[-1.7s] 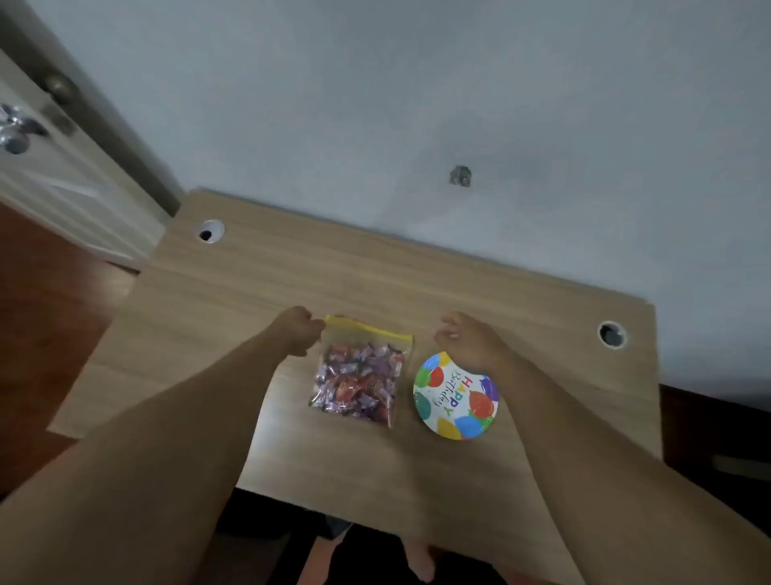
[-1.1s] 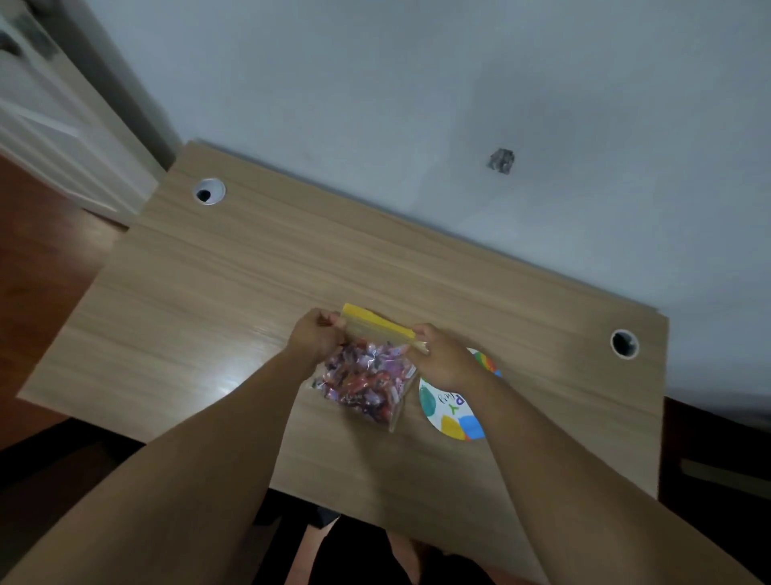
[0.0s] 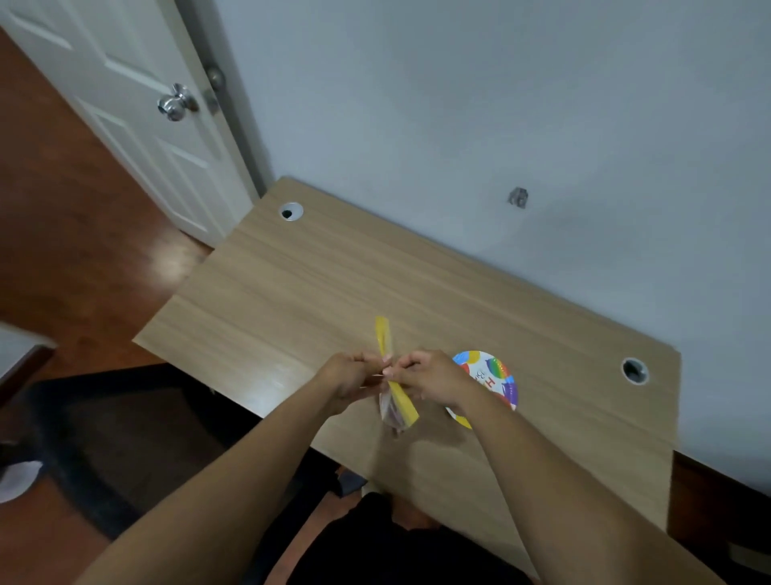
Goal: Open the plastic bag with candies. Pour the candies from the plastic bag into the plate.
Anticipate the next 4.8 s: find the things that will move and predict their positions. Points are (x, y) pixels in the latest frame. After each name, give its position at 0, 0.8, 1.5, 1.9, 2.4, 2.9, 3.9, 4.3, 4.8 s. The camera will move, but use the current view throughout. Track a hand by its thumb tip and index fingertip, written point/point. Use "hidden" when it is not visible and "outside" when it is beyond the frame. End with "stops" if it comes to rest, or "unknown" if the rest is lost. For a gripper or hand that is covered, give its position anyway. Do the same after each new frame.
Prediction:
clear zip bag with yellow seal: (393, 386) (414, 377) (423, 350) (431, 330) (453, 344) (477, 358) (471, 425) (468, 431) (469, 436)
pile of wrapped candies: (393, 413) (411, 409) (420, 379) (431, 334) (452, 341) (470, 381) (463, 444) stops
left hand: (389, 360)/(385, 363) (420, 354)/(414, 358) (410, 336)/(415, 345) (379, 310)/(386, 320) (385, 332)/(391, 306) (447, 348)/(460, 345) (477, 404)/(478, 407) (473, 418)/(475, 415) (469, 427)/(469, 429)
right hand: (387, 377)/(398, 376) (416, 367)/(419, 371) (436, 341)/(440, 343) (482, 313)/(485, 316) (477, 310)/(481, 311) (536, 313)/(505, 334) (485, 417)/(481, 414) (482, 433)/(472, 427) (486, 434)/(478, 428)

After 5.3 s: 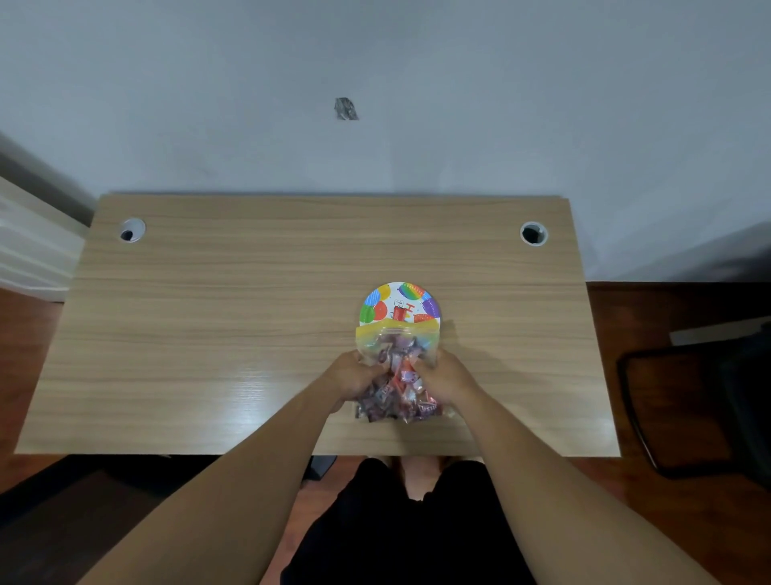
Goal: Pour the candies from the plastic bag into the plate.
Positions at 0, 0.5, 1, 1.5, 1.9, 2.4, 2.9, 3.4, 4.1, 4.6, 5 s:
clear zip bag with yellow seal: (399, 369) (399, 372) (401, 368) (398, 359) (397, 361) (397, 357) (397, 330) (374, 271) (347, 253) (346, 250) (342, 246)
pile of wrapped candies: (399, 382) (399, 361) (401, 333) (399, 320) (398, 316) (394, 321) stops
left hand: (393, 363)/(387, 365) (391, 367)/(389, 372) (389, 364)/(387, 364) (384, 355)/(379, 354) (383, 358)/(379, 354) (376, 326)/(384, 344) (350, 309)/(356, 318) (324, 235)/(328, 249) (329, 216)/(333, 216) (324, 214)/(324, 221) (319, 209)/(319, 219)
right hand: (413, 358)/(411, 363) (417, 362)/(417, 366) (422, 360)/(423, 362) (413, 351)/(419, 354) (411, 359)/(423, 360) (424, 332)/(430, 355) (430, 320)/(424, 328) (405, 261)/(406, 264) (350, 230)/(361, 229) (352, 228)/(354, 230) (335, 230)/(343, 226)

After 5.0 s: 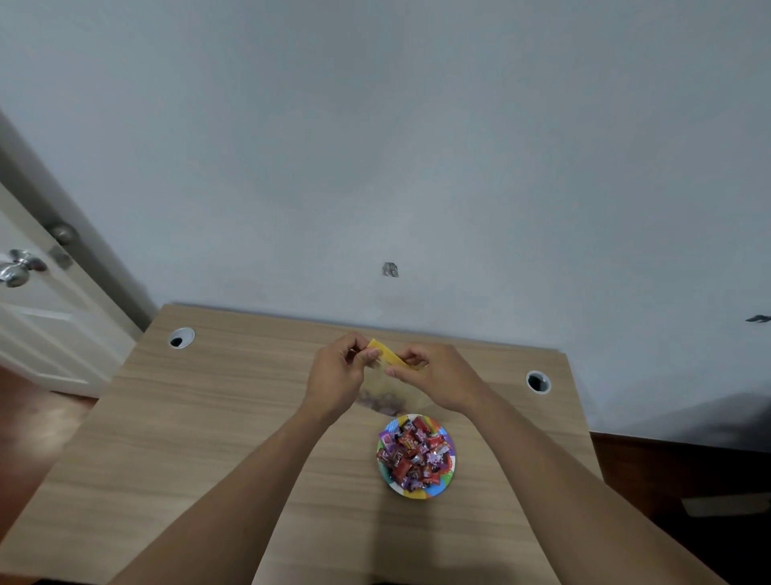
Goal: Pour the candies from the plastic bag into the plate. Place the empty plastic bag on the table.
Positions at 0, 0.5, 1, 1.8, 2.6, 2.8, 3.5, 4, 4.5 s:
clear zip bag with yellow seal: (388, 382) (386, 386) (386, 381) (359, 362) (356, 378) (339, 394) (306, 413) stops
left hand: (374, 350)/(375, 359) (387, 360)/(386, 361) (369, 339)/(362, 349) (317, 311)/(311, 325) (309, 347)/(304, 359) (287, 368)/(284, 380) (247, 403)/(237, 391) (350, 429)/(353, 430) (376, 451)/(378, 447)
right hand: (387, 370)/(392, 367) (386, 360)/(391, 362) (380, 352)/(389, 364) (375, 348)/(384, 357) (391, 369)/(419, 376) (370, 388)/(398, 385) (377, 415)/(379, 404) (460, 447)/(466, 443) (451, 470)/(447, 469)

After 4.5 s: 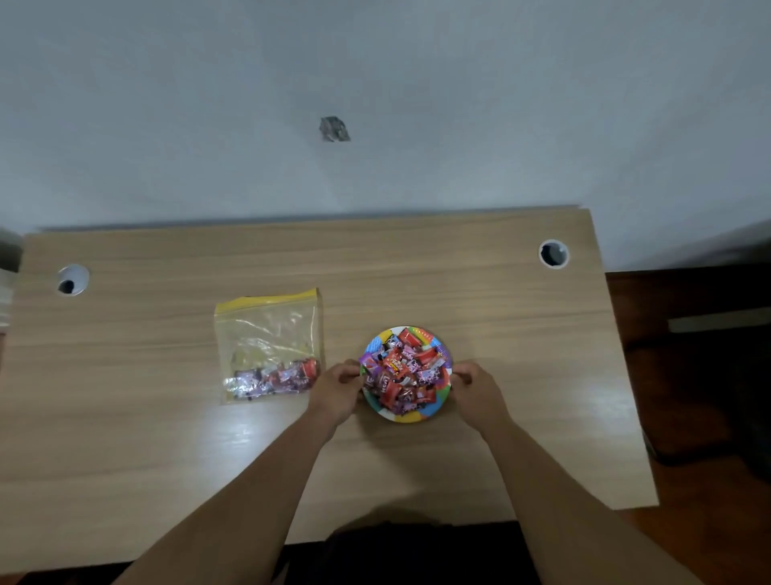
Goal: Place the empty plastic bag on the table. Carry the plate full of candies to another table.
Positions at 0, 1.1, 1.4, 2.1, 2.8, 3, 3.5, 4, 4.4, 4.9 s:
colorful birthday paper plate: (406, 374) (544, 446) (677, 545) outside outside outside outside outside outside outside
pile of wrapped candies: (405, 372) (544, 443) (676, 540) outside outside outside outside outside outside outside
left hand: (362, 379)/(364, 374) (498, 428)/(495, 428) (623, 514)/(617, 511) outside outside outside outside outside outside outside
right hand: (453, 382)/(449, 379) (593, 466)/(589, 466) (733, 572)/(730, 572) outside outside outside outside outside outside outside

